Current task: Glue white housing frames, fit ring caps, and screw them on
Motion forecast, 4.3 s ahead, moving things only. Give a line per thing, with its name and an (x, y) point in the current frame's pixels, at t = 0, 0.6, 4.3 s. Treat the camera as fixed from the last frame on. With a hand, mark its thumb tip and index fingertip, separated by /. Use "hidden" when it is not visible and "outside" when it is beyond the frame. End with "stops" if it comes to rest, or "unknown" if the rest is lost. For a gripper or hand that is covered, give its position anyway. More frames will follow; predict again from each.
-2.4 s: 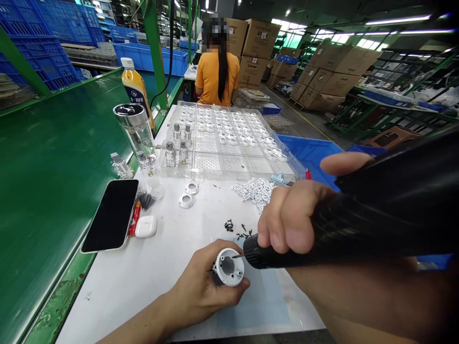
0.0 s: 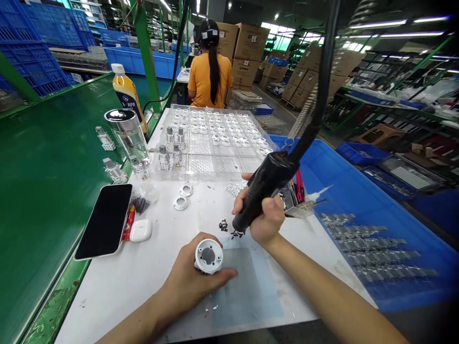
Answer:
black electric screwdriver: (264, 186) (319, 183) outside
white housing with ring cap: (209, 256) (206, 254) (219, 243)
left hand: (232, 269)/(217, 255) (228, 258)/(217, 252) (210, 232)/(211, 227)
right hand: (264, 193)/(244, 176) (334, 209)/(260, 180) (262, 273)/(258, 241)

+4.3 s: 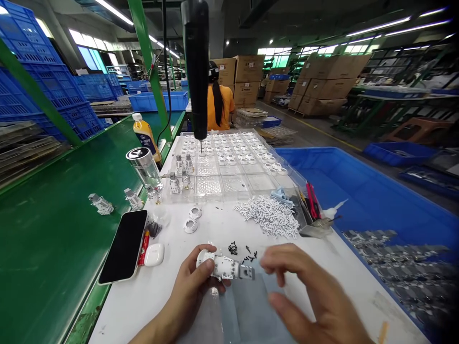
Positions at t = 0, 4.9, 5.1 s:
white glue squeeze bottle: (328, 214) (347, 246) (342, 244)
left hand: (213, 257)/(216, 250) (243, 274)/(238, 257) (242, 272)/(238, 256)
right hand: (264, 302)/(256, 267) (341, 242)/(347, 234) (338, 245)/(349, 235)

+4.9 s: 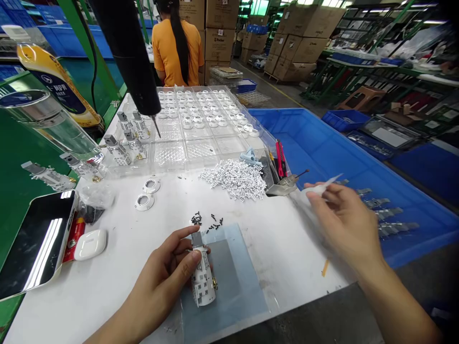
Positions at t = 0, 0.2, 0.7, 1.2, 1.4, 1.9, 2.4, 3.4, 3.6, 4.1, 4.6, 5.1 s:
white and gray housing frame: (202, 275) (203, 273) (203, 274) (203, 275) (203, 273) (199, 271) (201, 272) (200, 275) (200, 271) (221, 305) (206, 292) (188, 251)
white glue squeeze bottle: (310, 198) (305, 197) (302, 198) (302, 198) (302, 198) (302, 198) (302, 198) (302, 198) (302, 198) (302, 198) (305, 198) (301, 227)
small white plastic piece: hidden hidden hidden (245, 227) (250, 233) (254, 245) (243, 282) hidden hidden hidden hidden hidden
left hand: (201, 247)/(201, 227) (200, 246)/(200, 227) (199, 245)/(200, 228) (198, 246)/(202, 230) (198, 245)/(202, 229) (194, 242)/(194, 221) (196, 249)/(197, 226) (199, 259)/(201, 231) (193, 264)/(193, 231) (206, 298)/(231, 277) (205, 300)/(208, 270) (199, 265)/(195, 246)
right hand: (305, 195)/(310, 186) (301, 199)/(311, 188) (240, 190)/(237, 185) (249, 224)/(252, 226) (261, 247)/(266, 250) (261, 252)/(252, 244) (252, 282)/(245, 278) (212, 298)/(216, 271) (208, 293)/(205, 254) (218, 288)/(219, 260) (308, 204)/(325, 192) (287, 228)/(290, 205)

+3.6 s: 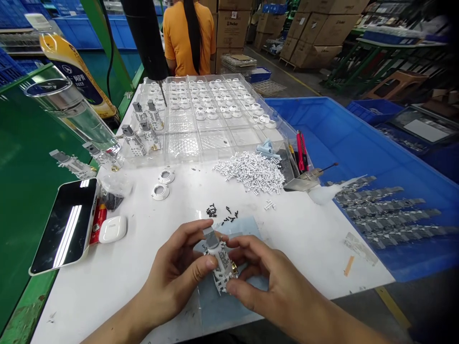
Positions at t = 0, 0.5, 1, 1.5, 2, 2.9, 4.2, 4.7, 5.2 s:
white and gray housing frame: (219, 262) (242, 297) (226, 283) (206, 242) (219, 251) (220, 252) (223, 257) stops
white glue squeeze bottle: (323, 194) (323, 194) (330, 194) (327, 224) (306, 250) (269, 245) (272, 242) (297, 236) (290, 236)
left hand: (213, 255)/(212, 222) (223, 288)/(255, 270) (222, 290)/(229, 261) (218, 256)/(212, 237) (232, 276)/(221, 251) (231, 284)/(221, 251) (233, 286)/(225, 253) (237, 284)/(224, 259) (238, 281)/(225, 262)
right hand: (227, 284)/(222, 245) (238, 280)/(237, 253) (334, 200)/(355, 189) (314, 224)/(318, 200) (313, 269)/(261, 240) (254, 257)/(241, 241) (259, 249)/(250, 242) (293, 241)/(261, 227) (285, 241)/(257, 229)

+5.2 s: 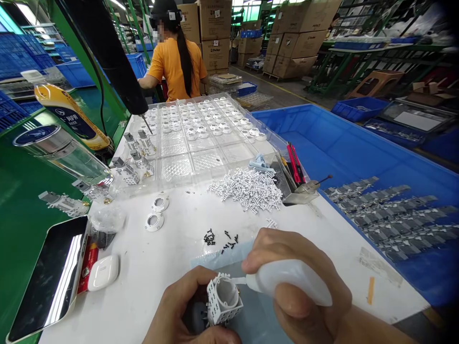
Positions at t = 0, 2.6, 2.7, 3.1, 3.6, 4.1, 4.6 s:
white and gray housing frame: (224, 300) hidden (217, 301) (215, 294) (215, 297) (220, 302) (219, 303)
white glue squeeze bottle: (288, 281) (314, 179) stops
thin metal pick tool: (322, 181) (384, 159) (383, 168) (244, 284) (248, 290) (242, 291) (383, 186)
right hand: (278, 298)/(251, 275) (395, 147)/(378, 147) (386, 165)/(371, 161) (261, 273)/(255, 274) (277, 271)/(269, 269) (259, 279)/(251, 280) (410, 177)/(399, 182)

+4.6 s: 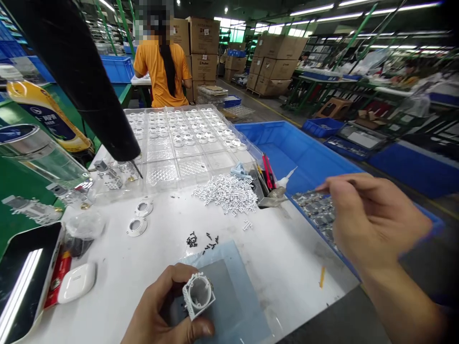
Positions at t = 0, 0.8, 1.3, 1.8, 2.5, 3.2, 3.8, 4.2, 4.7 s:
white and gray housing frame: (198, 296) (198, 295) (197, 302) (198, 295) (198, 297) (188, 299) (189, 301) (192, 303) (189, 306)
thin metal pick tool: (316, 190) (282, 183) stops
white ring cap: (136, 226) (136, 226) (136, 227) (242, 258) (237, 279) (220, 286) (210, 281) (208, 292) (208, 296)
left hand: (213, 320)/(200, 295) (215, 326)/(198, 295) (215, 337)/(197, 299) (213, 325)/(200, 294) (209, 325)/(206, 295) (183, 283)/(199, 282) (196, 314)/(206, 282) (189, 323)/(197, 275) (195, 327)/(203, 277)
right hand: (334, 184)/(328, 187) (234, 218)/(231, 212) (138, 236)/(137, 232) (236, 262)/(227, 252) (240, 296)/(227, 257) (223, 309)/(212, 265) (211, 309)/(202, 259) (212, 318)/(195, 267) (215, 330)/(197, 271)

